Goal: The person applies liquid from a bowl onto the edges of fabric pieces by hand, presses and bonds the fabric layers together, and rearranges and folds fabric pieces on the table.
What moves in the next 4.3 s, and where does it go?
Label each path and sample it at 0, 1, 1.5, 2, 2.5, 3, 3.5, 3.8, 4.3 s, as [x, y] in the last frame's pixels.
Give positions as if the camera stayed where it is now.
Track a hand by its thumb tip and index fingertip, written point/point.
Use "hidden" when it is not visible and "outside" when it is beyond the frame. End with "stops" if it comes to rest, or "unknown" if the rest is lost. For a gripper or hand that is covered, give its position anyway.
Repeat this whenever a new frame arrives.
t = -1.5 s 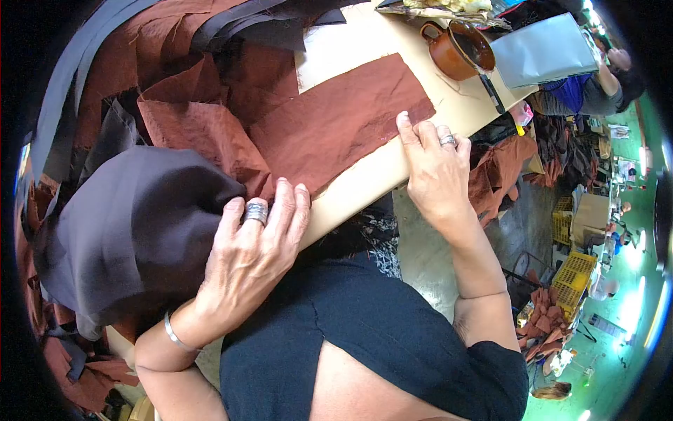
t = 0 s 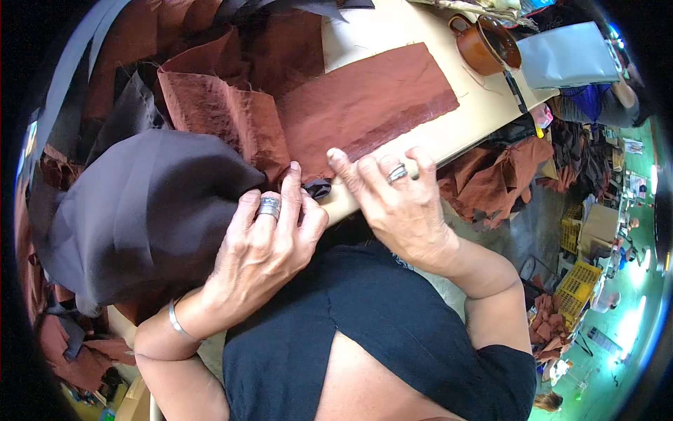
brown and dark grey sewn fabric piece: [210, 174] [209, 174] [214, 172] [214, 172] [202, 173] [149, 208] [52, 156] [118, 36] [167, 123]
left hand: [294, 219]/[295, 199] [295, 217]/[294, 203] [296, 216]/[294, 202] [294, 217]/[294, 200] [294, 221]/[291, 204] [287, 224]/[288, 205] [245, 236]/[246, 214] [63, 206]/[62, 185] [40, 283]/[39, 265]
right hand: [362, 196]/[336, 151] [427, 153]/[385, 131] [528, 83]/[513, 64] [331, 228]/[337, 154] [390, 179]/[399, 133] [116, 178]/[56, 136] unknown

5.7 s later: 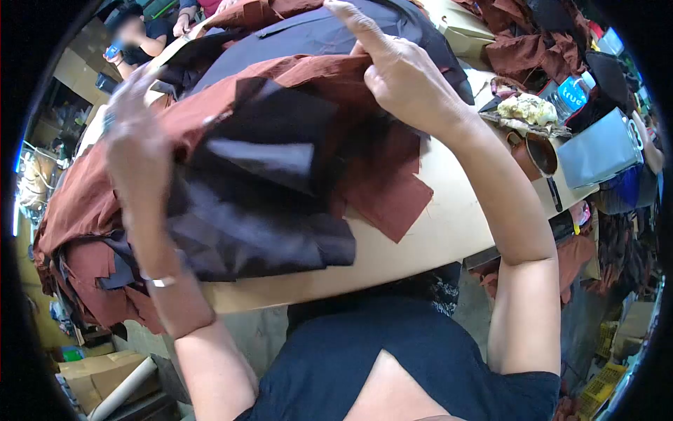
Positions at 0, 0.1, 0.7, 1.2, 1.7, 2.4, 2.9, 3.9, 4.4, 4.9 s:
brown and dark grey sewn fabric piece: [268, 163] [297, 187] [291, 197] [313, 191] [318, 201] [299, 192] [320, 202] [324, 207] stops
left hand: [156, 108]/[164, 72] [306, 126]/[301, 72] [313, 175]/[287, 170] [266, 155]/[296, 124] [391, 243]/[416, 226] [385, 220]/[408, 196] [395, 234]/[418, 207] [400, 240]/[422, 217] stops
right hand: [372, 63]/[328, 12] [371, 72]/[336, 2] [383, 64]/outside [472, 98]/[420, 49] [505, 189]/[490, 162] [502, 188]/[486, 164] [536, 181]/[551, 154] [515, 221]/[512, 199] [518, 221]/[516, 198] [512, 223]/[502, 197]

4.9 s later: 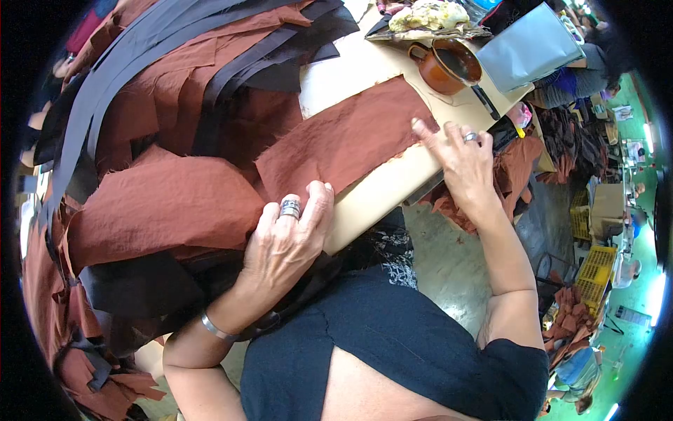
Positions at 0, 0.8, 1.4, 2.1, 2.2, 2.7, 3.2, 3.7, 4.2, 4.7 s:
brown and dark grey sewn fabric piece: [210, 223] [208, 222] [206, 223] [205, 223] [204, 224] [203, 228] [205, 228] [207, 231] [195, 225] [154, 260]
left hand: [306, 220]/[323, 183] [311, 220]/[319, 190] [309, 223]/[315, 196] [309, 225]/[320, 195] [310, 226]/[317, 197] [304, 232]/[306, 209] [305, 233]/[303, 210] [301, 231]/[301, 209] [303, 243]/[304, 210] [207, 256]/[197, 229]
right hand: [443, 149]/[421, 122] [474, 102]/[464, 74] [473, 105]/[473, 82] [377, 197]/[365, 161] [387, 191]/[377, 157] [372, 201]/[345, 171] [357, 213]/[318, 194] [413, 169]/[388, 143] [439, 165]/[409, 137] [388, 152]/[381, 113]

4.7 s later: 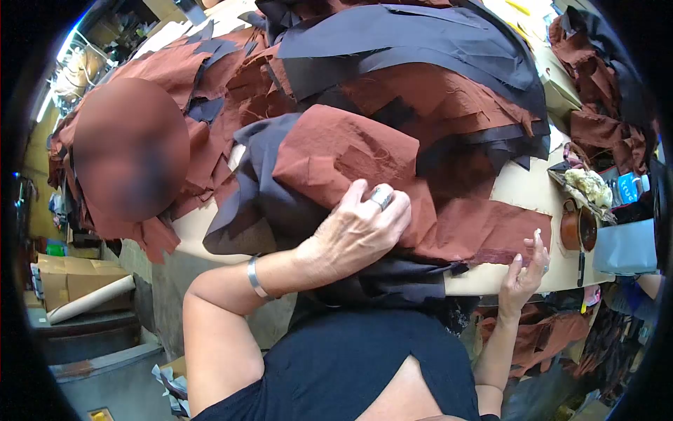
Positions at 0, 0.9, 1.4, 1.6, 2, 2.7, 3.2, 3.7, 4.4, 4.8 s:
brown and dark grey sewn fabric piece: [331, 184] [357, 216] [166, 61] [153, 78] [152, 80] [202, 56] stops
brown and dark grey sewn fabric piece: [405, 44] [405, 44] [405, 44] [405, 44] [405, 44] [460, 49] [435, 175] [436, 212] [430, 199] [448, 218]
left hand: [385, 224]/[396, 202] [389, 161]/[404, 151] [80, 74]/[82, 69] [86, 119]/[76, 126] [83, 105]/[73, 101] outside [385, 109]/[374, 102] [448, 178]/[475, 154] [507, 220]/[524, 195] [455, 215]/[491, 207]
right hand: [519, 259]/[536, 233] [530, 261]/[551, 242] [527, 261]/[545, 237] [526, 261]/[543, 235] [522, 262]/[539, 236] [522, 259]/[534, 236] [532, 258]/[559, 243] [552, 210]/[569, 169] [599, 235]/[623, 196] [559, 227]/[568, 199]

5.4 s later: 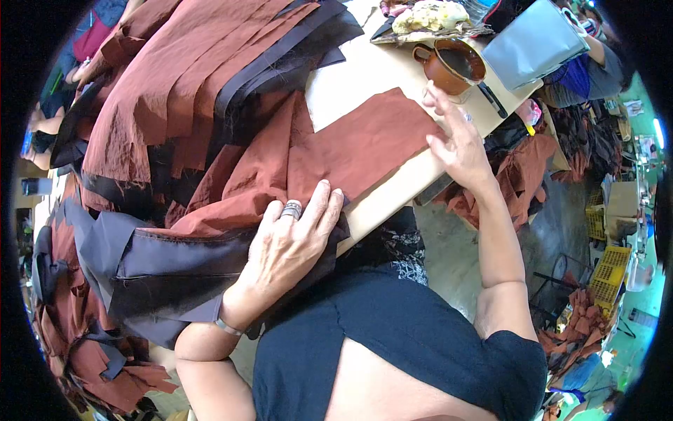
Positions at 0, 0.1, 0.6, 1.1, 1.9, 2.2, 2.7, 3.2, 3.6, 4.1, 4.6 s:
left hand: [316, 228]/[331, 190] [317, 228]/[333, 192] [327, 233]/[343, 211] [327, 232]/[332, 216] [322, 231]/[330, 217] [323, 231]/[331, 218] [335, 239]/[332, 224] [328, 233]/[329, 221] [324, 238]/[328, 226] [324, 246]/[332, 231] [320, 252]/[325, 232]
right hand: [438, 134]/[431, 82] [431, 130]/[431, 77] [465, 92]/[474, 62] [476, 101]/[483, 80] [454, 151]/[442, 125] [436, 174]/[406, 148] [464, 97]/[465, 63] [458, 161]/[431, 138] [415, 183]/[408, 155] [400, 204]/[382, 175] [404, 195]/[370, 169]

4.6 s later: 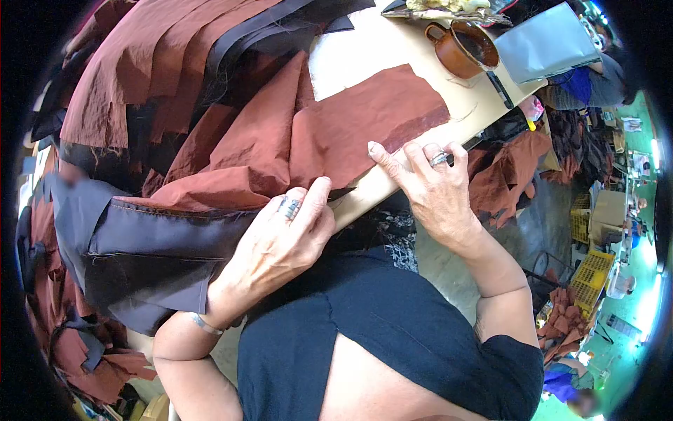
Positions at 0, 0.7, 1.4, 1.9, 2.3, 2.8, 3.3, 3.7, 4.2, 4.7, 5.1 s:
brown and dark grey sewn fabric piece: [205, 207] [208, 205] [204, 209] [202, 212] [202, 213] [200, 212] [210, 209] [198, 209] [201, 208] [196, 206] [191, 206]
left hand: [313, 231]/[320, 210] [315, 234]/[327, 213] [315, 234]/[333, 204] [313, 234]/[326, 206] [311, 236]/[320, 214] stops
right hand: [407, 174]/[373, 143] [459, 115]/[448, 89] [483, 98]/[476, 74] [380, 198]/[351, 168] [371, 203]/[342, 176] [357, 210]/[334, 195] [400, 184]/[369, 165] [491, 47]/[474, 16] [451, 5]/outside [439, 9]/outside [441, 9]/outside

